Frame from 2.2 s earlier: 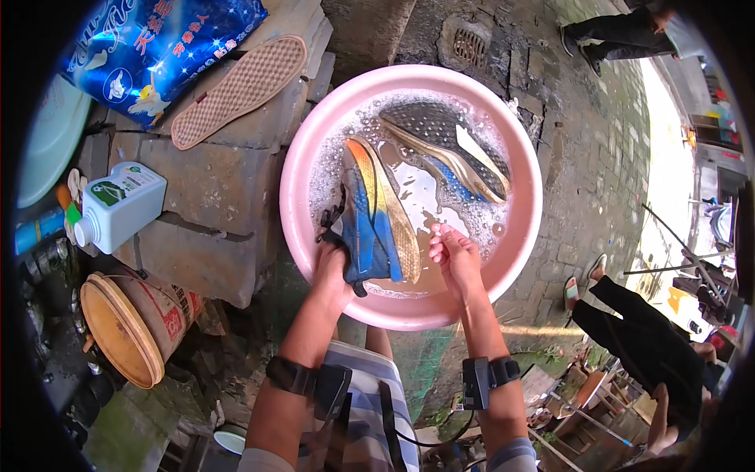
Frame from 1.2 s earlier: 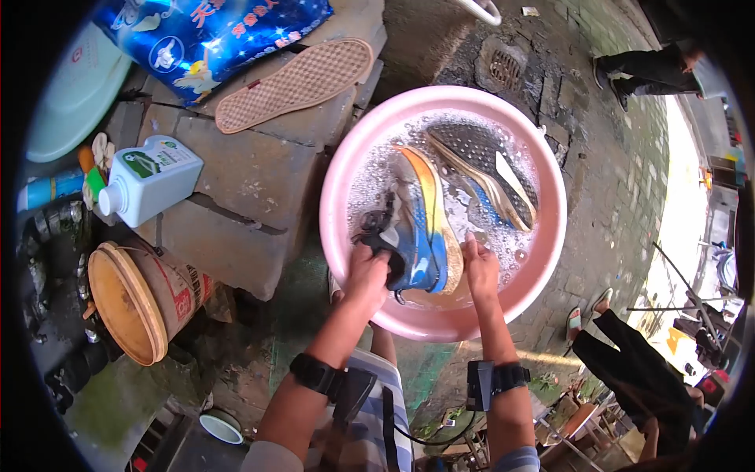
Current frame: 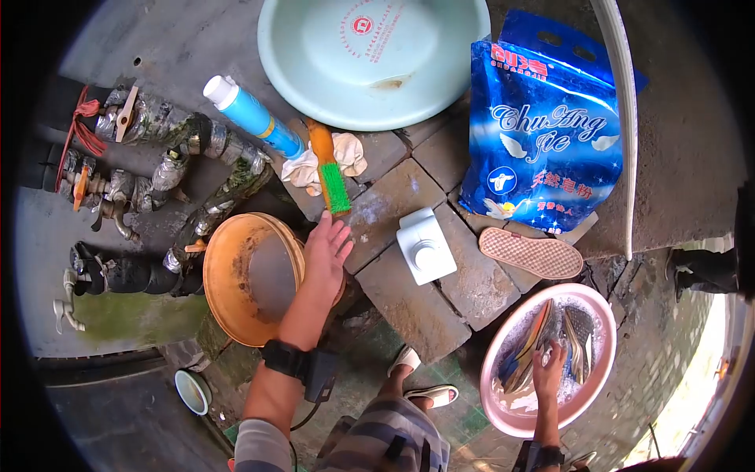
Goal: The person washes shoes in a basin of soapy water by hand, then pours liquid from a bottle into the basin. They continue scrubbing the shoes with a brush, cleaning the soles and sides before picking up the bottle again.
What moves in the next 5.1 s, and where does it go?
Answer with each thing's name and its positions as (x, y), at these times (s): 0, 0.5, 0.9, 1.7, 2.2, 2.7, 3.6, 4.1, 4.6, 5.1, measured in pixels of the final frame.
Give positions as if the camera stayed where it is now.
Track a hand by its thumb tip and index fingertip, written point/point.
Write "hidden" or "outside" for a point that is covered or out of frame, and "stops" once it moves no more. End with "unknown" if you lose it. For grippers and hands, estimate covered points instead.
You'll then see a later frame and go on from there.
blue and gray sneaker with yellow-orange trim: (528, 345) (532, 348) (532, 348) (532, 348) (504, 324) (525, 347) (520, 351) (525, 353) (528, 346) (530, 354)
wooden scrub brush with green bristles: (329, 170) (322, 172) (365, 301) (570, 383) (548, 367) (569, 382) (547, 355) (553, 340) (540, 378) (544, 363)
left hand: (327, 215)/(333, 219) (327, 216)/(327, 212) (353, 368)/(346, 349) (524, 344)/(511, 337) (492, 330)/(496, 335) (517, 357)/(511, 354) (525, 374)/(524, 366) stops
right hand: (538, 355)/(554, 340) (538, 368)/(546, 360) (563, 382)/(570, 370) (561, 400)/(565, 392) (528, 375)/(535, 376) (548, 394)/(567, 381) (538, 369)/(544, 353) (545, 344)/(550, 331) (525, 394)/(534, 377) (530, 378)/(539, 362)

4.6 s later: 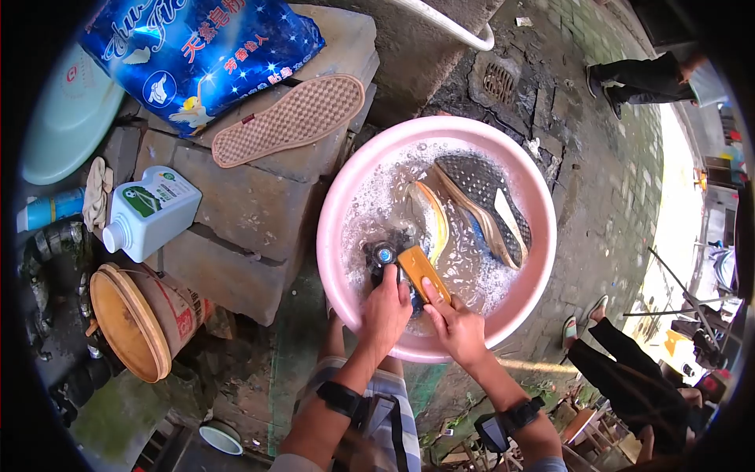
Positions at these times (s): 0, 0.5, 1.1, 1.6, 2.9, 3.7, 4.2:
blue and gray sneaker with yellow-orange trim: (407, 236) (415, 246) (409, 250) (413, 255) (410, 258) (421, 250) (412, 252)
wooden scrub brush with green bristles: (427, 281) (425, 257) (433, 254) (433, 194) (432, 234) (447, 311) (419, 285)
left hand: (405, 281)/(397, 275) (413, 283)/(405, 278) (415, 284)/(407, 279) (419, 288)/(412, 284) (415, 285)/(412, 290) (417, 271)/(430, 271) (400, 281)/(421, 279)
right hand: (427, 307)/(426, 279) (423, 282)/(423, 254) (429, 281)/(430, 253) (428, 209)/(429, 183) (429, 262)/(432, 236) (448, 336)/(446, 311) (426, 315)/(421, 287)

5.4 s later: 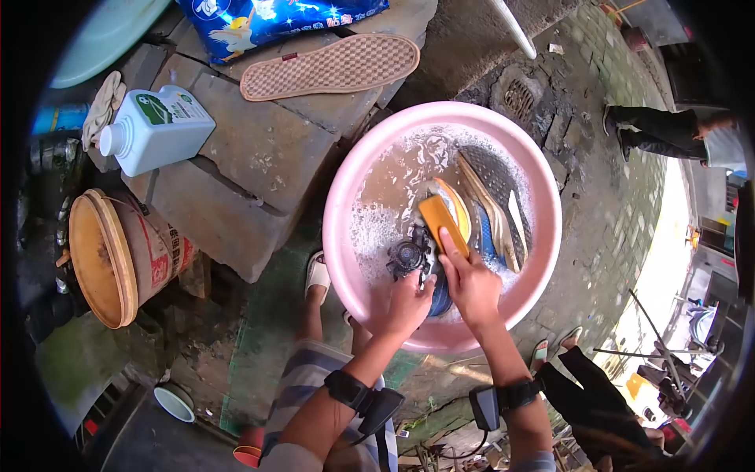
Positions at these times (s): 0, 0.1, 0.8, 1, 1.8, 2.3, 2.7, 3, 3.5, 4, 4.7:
blue and gray sneaker with yellow-orange trim: (427, 248) (423, 252) (431, 251) (438, 249) (426, 248) (429, 247) (431, 252) (430, 249) (428, 237) (433, 244) (443, 223)
wooden scrub brush with green bristles: (445, 231) (432, 177) (435, 204) (452, 255) (449, 230) (451, 283) (455, 181) (446, 239) (465, 249) (452, 202) (469, 252)
left hand: (435, 277)/(423, 281) (433, 274)/(422, 278) (433, 289)/(430, 271) (431, 282)/(429, 270) (422, 269)/(413, 276) (417, 265)/(410, 275) (419, 267)/(411, 273) (431, 273)/(423, 278) (425, 268)/(423, 265) (440, 270)/(433, 261) (435, 243)/(440, 237)
right hand: (442, 264)/(443, 236) (430, 204)/(429, 178) (434, 229)/(432, 204) (453, 287)/(452, 256) (444, 262)/(447, 232) (445, 305)/(449, 276) (447, 206)/(451, 178) (444, 267)/(444, 238) (464, 276)/(466, 249) (444, 212)/(446, 197) (472, 283)/(476, 253)

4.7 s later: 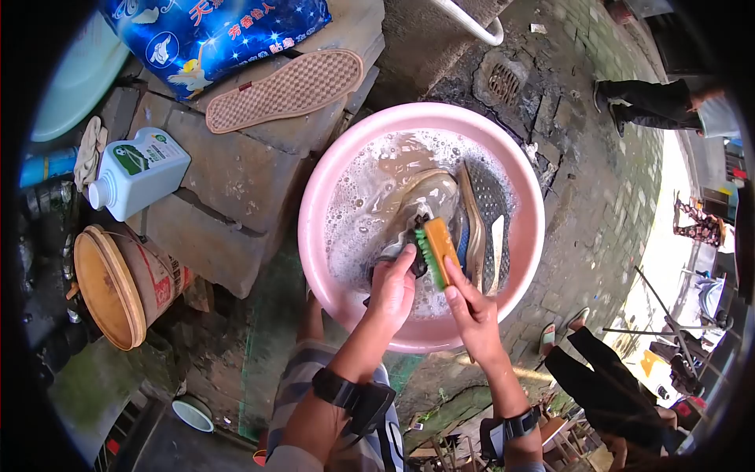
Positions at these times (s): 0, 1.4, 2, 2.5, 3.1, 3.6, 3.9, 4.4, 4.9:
blue and gray sneaker with yellow-orange trim: (415, 227) (401, 205) (411, 225) (412, 223) (405, 215) (409, 227) (403, 232) stops
wooden scrub brush with green bristles: (440, 255) (420, 227) (421, 249) (432, 294) (429, 269) (424, 267) (430, 188) (433, 191) (437, 193)
left hand: (408, 247)/(414, 240) (367, 216)/(379, 217) (385, 217)/(400, 222) (398, 207)/(405, 211) (401, 219)/(398, 215) (404, 231)/(405, 228) stops
right hand: (445, 286)/(448, 255) (416, 253)/(425, 223) (416, 274)/(422, 249) (434, 312)/(436, 287) (424, 291)/(457, 258) (416, 283)/(444, 248) (422, 220)/(448, 191) (423, 224)/(451, 198) (425, 222)/(455, 196)

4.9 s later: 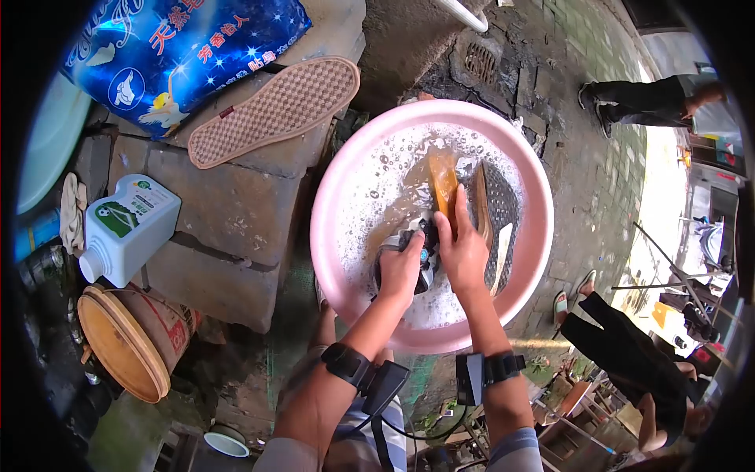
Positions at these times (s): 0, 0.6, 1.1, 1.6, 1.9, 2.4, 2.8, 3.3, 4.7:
blue and gray sneaker with yellow-orange trim: (418, 236) (419, 236) (411, 222) (386, 219) (416, 226) (431, 236) (422, 241) (421, 245) (410, 244)
wooden scrub brush with green bristles: (445, 192) (443, 226) (462, 186) (427, 176) (431, 232) (447, 255) (440, 228) (439, 181) (428, 188)
left hand: (416, 230)/(419, 233) (415, 236)/(417, 234) (403, 225)/(396, 218) (377, 221)/(378, 219) (406, 235)/(414, 247) (426, 245)/(425, 276) (426, 246)/(432, 270) (421, 239)/(428, 256) (399, 237)/(406, 236)
right hand: (438, 223)/(463, 192) (437, 252)/(465, 222) (453, 208)/(477, 190) (423, 202)/(448, 175) (430, 254)/(455, 218) (446, 272)/(466, 235) (439, 256)/(460, 220) (432, 194)/(447, 170) (429, 209)/(447, 175)

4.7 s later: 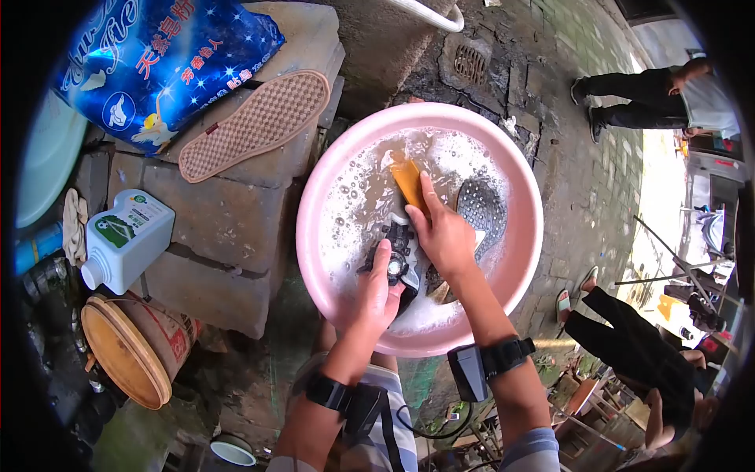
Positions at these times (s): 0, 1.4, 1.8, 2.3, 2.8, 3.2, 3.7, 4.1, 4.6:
blue and gray sneaker with yellow-orange trim: (396, 248) (384, 260) (391, 246) (398, 253) (402, 256) (403, 257) (403, 262) (391, 246) (396, 242)
wooden scrub brush with green bristles: (410, 191) (400, 192) (408, 264) (427, 282) (397, 192) (401, 221) (416, 234) (428, 250) (421, 267)
left hand: (385, 241)/(393, 240) (402, 281)/(388, 301) (392, 279)/(387, 296) (394, 277)/(388, 295) (402, 279)/(396, 294) (401, 291)/(399, 296) (400, 273)/(395, 296) (416, 269)/(431, 272) (387, 266)/(420, 259)
right hand: (413, 213)/(429, 178) (401, 220)/(417, 185) (412, 291)/(428, 253) (427, 306)/(448, 269) (397, 203)/(407, 168) (405, 247)/(415, 212) (422, 265)/(434, 224) (429, 277)/(446, 241) (425, 294)/(436, 253)

